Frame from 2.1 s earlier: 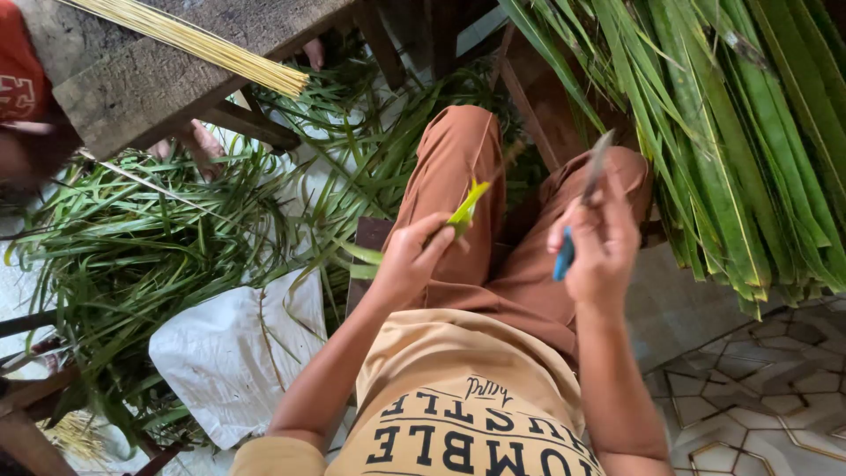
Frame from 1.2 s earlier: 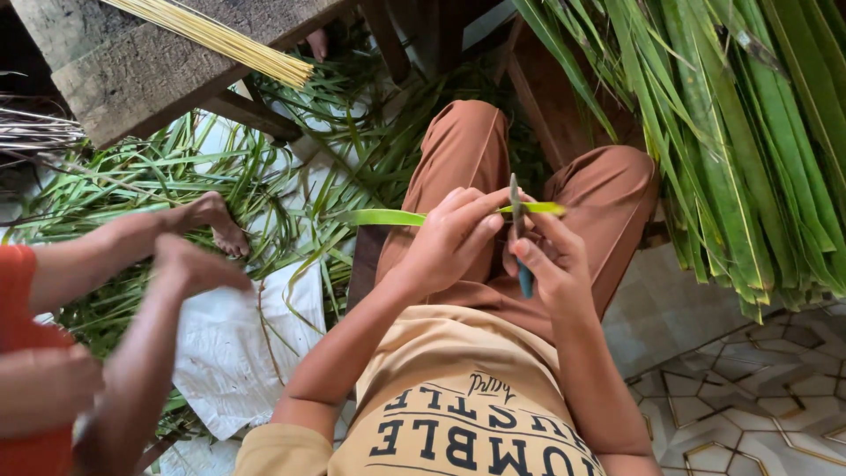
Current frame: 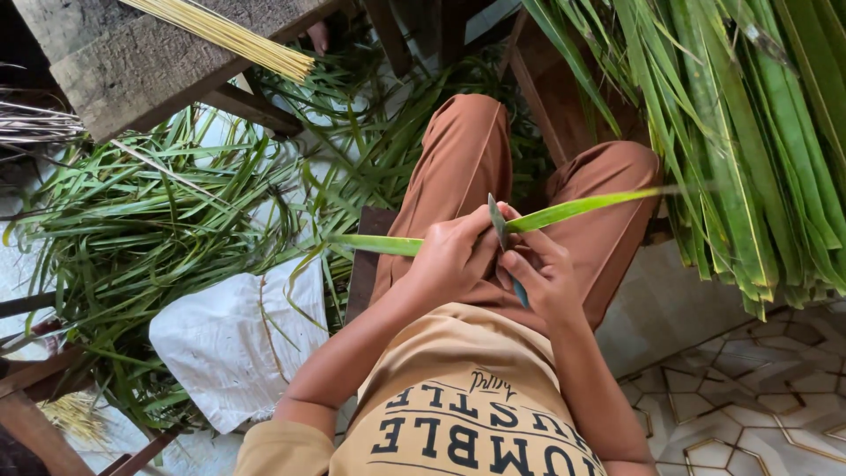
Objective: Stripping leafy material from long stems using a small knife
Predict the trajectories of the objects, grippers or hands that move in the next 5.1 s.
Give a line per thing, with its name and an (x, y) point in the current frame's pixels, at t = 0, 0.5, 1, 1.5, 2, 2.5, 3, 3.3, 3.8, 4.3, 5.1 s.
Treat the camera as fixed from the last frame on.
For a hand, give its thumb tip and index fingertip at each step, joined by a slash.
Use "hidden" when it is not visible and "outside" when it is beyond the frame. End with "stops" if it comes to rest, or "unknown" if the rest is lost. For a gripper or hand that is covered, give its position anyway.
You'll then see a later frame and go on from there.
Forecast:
small knife with blue handle: (508, 251) (510, 254) (517, 256) (522, 238) (532, 245) (549, 246) (576, 219) (597, 210) (554, 186) (514, 233) (554, 209)
long green palm leaflet with thin midrib: (486, 230) (485, 234) (488, 238) (502, 228) (502, 241) (505, 241) (462, 233) (454, 213) (463, 192) (491, 205) (447, 209)
left hand: (501, 230)/(504, 232) (497, 224)/(502, 233) (505, 222)/(505, 237) (511, 241)/(526, 195) (504, 258)/(521, 207) (494, 260)/(520, 222) (453, 249)/(473, 216) (441, 230)/(459, 200) (465, 206)/(475, 211) (479, 215)/(499, 188) (436, 225)/(446, 199)
right hand: (508, 254)/(507, 209) (509, 259)/(503, 224) (518, 260)/(513, 212) (518, 245)/(527, 206) (528, 238)/(533, 193) (554, 226)/(564, 174) (586, 194)/(607, 141) (610, 185)/(639, 132) (551, 190)/(571, 141) (510, 234)/(512, 188) (527, 211)/(565, 157)

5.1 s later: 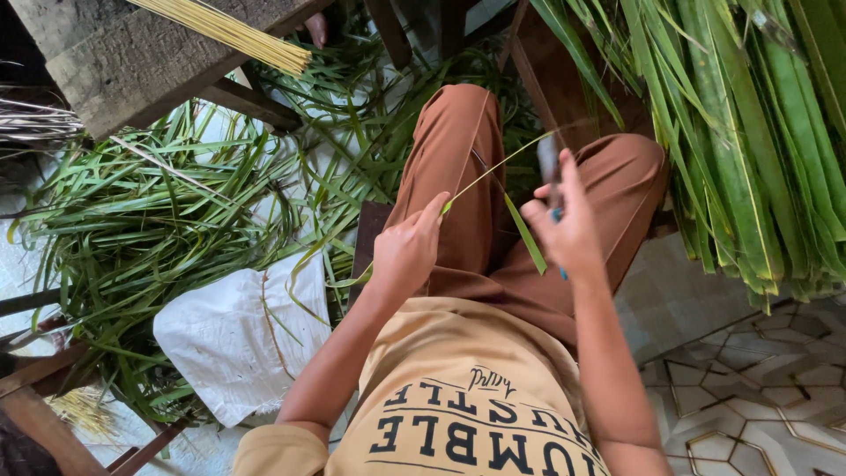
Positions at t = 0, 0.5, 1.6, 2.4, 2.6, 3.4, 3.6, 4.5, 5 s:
small knife with blue handle: (555, 205) (548, 172) (506, 249) (539, 225) (513, 247) (528, 237) (535, 233) (538, 232) (562, 199)
long green palm leaflet with thin midrib: (447, 206) (462, 200) (477, 220) (471, 230) (472, 228) (468, 233) (466, 242) (465, 227) (464, 232)
left hand: (436, 222)/(446, 196) (459, 217)/(474, 198) (475, 234)/(484, 217) (462, 244)/(477, 228) (465, 244)/(477, 224) (457, 245)/(474, 224) (466, 256)/(476, 229) (463, 233)/(481, 214) (460, 240)/(475, 224)
right hand: (528, 207)/(567, 152) (538, 175)/(558, 142) (503, 246)/(499, 198) (535, 222)/(535, 172) (506, 248)/(504, 195) (521, 235)/(519, 188) (530, 227)/(529, 179) (532, 227)/(533, 177) (561, 189)/(574, 148)

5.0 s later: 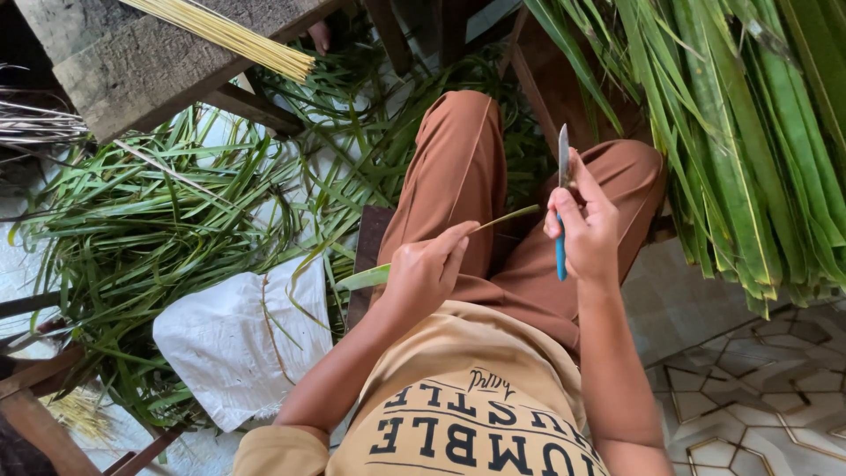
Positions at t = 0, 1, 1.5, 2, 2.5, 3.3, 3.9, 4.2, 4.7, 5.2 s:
small knife with blue handle: (562, 202) (586, 215) (506, 253) (504, 252) (509, 252) (515, 241) (562, 201) (531, 232) (563, 213) (545, 223)
long green palm leaflet with thin midrib: (465, 234) (472, 225) (490, 211) (507, 218) (514, 222) (521, 206) (484, 234) (480, 218) (480, 231) (482, 230)
left hand: (461, 241)/(476, 226) (459, 242)/(471, 213) (487, 229)/(499, 192) (490, 223)/(495, 231) (494, 219)/(506, 228) (491, 240)/(507, 203) (464, 257)/(483, 214) (469, 239)/(489, 202) (466, 247)/(494, 228) (464, 250)/(492, 226)
right hand: (561, 192)/(573, 152) (586, 209)/(594, 158) (505, 248)/(512, 200) (502, 248)/(497, 213) (503, 250)/(498, 235) (510, 235)/(512, 200) (563, 191)/(570, 150) (522, 227)/(535, 175) (559, 202)/(561, 155) (543, 219)/(535, 173)

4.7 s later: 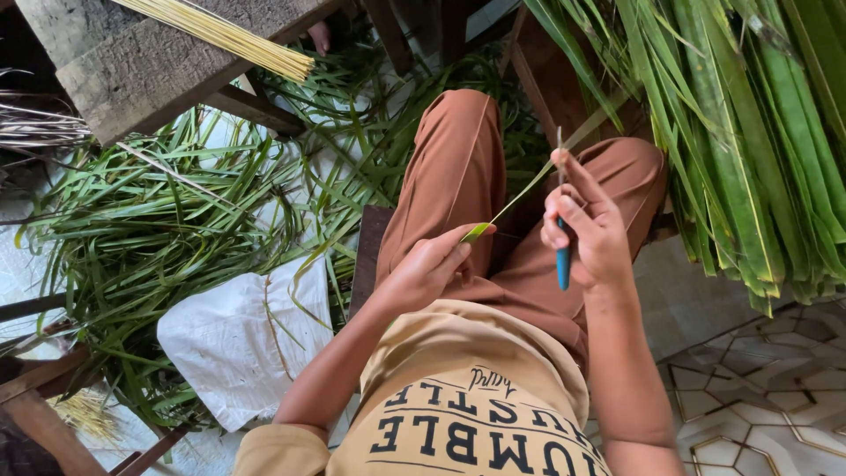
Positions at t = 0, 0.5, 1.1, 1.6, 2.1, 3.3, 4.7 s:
small knife with blue handle: (562, 212) (544, 222) (522, 245) (507, 262) (508, 260) (519, 243) (543, 234)
long green palm leaflet with thin midrib: (478, 230) (481, 229) (493, 226) (505, 213) (519, 219) (526, 199) (488, 226)
left hand: (465, 246)/(493, 227) (463, 249)/(491, 225) (489, 251)/(494, 204) (480, 231)/(487, 234) (483, 226)/(492, 241) (499, 252)/(509, 204) (465, 252)/(489, 218)
right hand: (558, 201)/(560, 153) (542, 217)/(534, 172) (520, 239)/(514, 193) (501, 260)/(493, 212) (502, 260)/(494, 226) (516, 239)/(519, 196) (539, 225)/(529, 176)

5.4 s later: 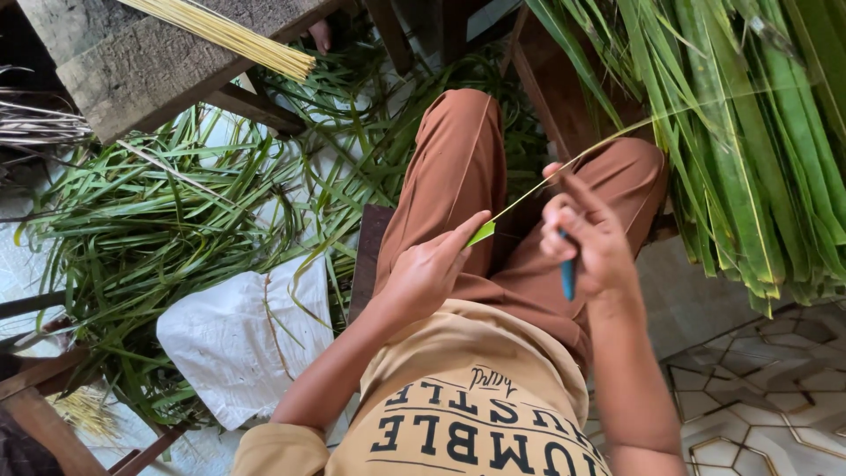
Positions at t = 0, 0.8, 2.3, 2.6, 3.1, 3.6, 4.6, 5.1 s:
small knife with blue handle: (562, 222) (563, 223) (523, 257) (556, 237) (563, 233) (569, 229) (515, 271) (516, 264)
long green palm leaflet with thin midrib: (486, 229) (484, 223) (496, 223) (495, 225) (490, 221) (491, 226) (503, 210) (531, 209)
left hand: (465, 251)/(486, 215) (463, 247)/(483, 206) (478, 246)/(503, 228) (474, 245)/(498, 219) (455, 241)/(483, 203) (471, 246)/(491, 212) (491, 247)/(494, 183) (492, 237)/(496, 243)
right hand: (560, 215)/(552, 167) (563, 216)/(559, 160) (520, 252)/(510, 207) (554, 234)/(545, 180) (562, 223)/(557, 171) (569, 219)/(567, 164) (514, 260)/(512, 217) (512, 261)/(510, 216)

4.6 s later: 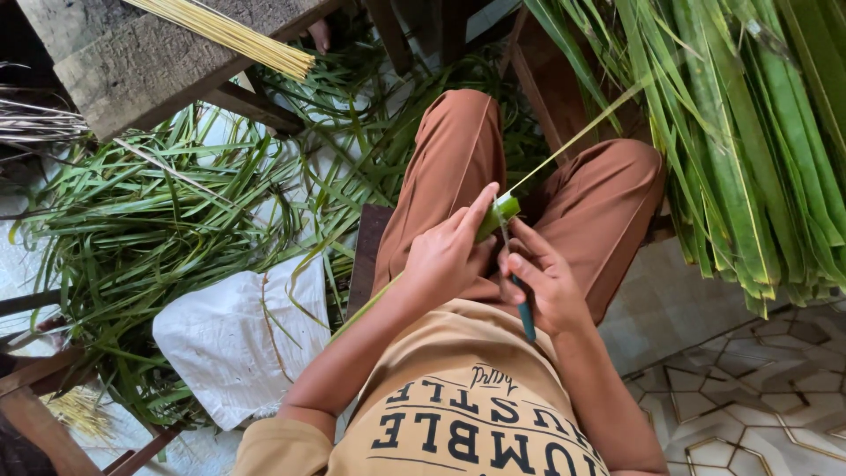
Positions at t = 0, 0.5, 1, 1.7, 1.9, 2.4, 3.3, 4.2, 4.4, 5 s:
small knife with blue handle: (513, 270) (514, 263) (517, 264) (528, 249) (531, 242) (575, 211) (517, 257) (523, 260) (554, 241) (545, 246)
long green palm leaflet with thin midrib: (501, 209) (529, 208) (546, 217) (545, 198) (538, 193) (488, 214) (500, 214) stops
left hand: (490, 246)/(492, 183) (490, 236)/(494, 242) (499, 223)/(506, 245) (502, 239)/(514, 213) (499, 238)/(513, 208) (466, 241)/(482, 206) (479, 238)/(501, 216) (460, 244)/(486, 195) (457, 244)/(488, 199) (455, 249)/(481, 201)
right hand: (512, 259)/(510, 216) (510, 260)/(508, 215) (511, 259)/(505, 229) (524, 244)/(527, 205) (529, 236)/(535, 197) (572, 201)/(586, 152) (512, 253)/(504, 206) (519, 249)/(508, 208) (552, 232)/(537, 181) (541, 234)/(523, 188)

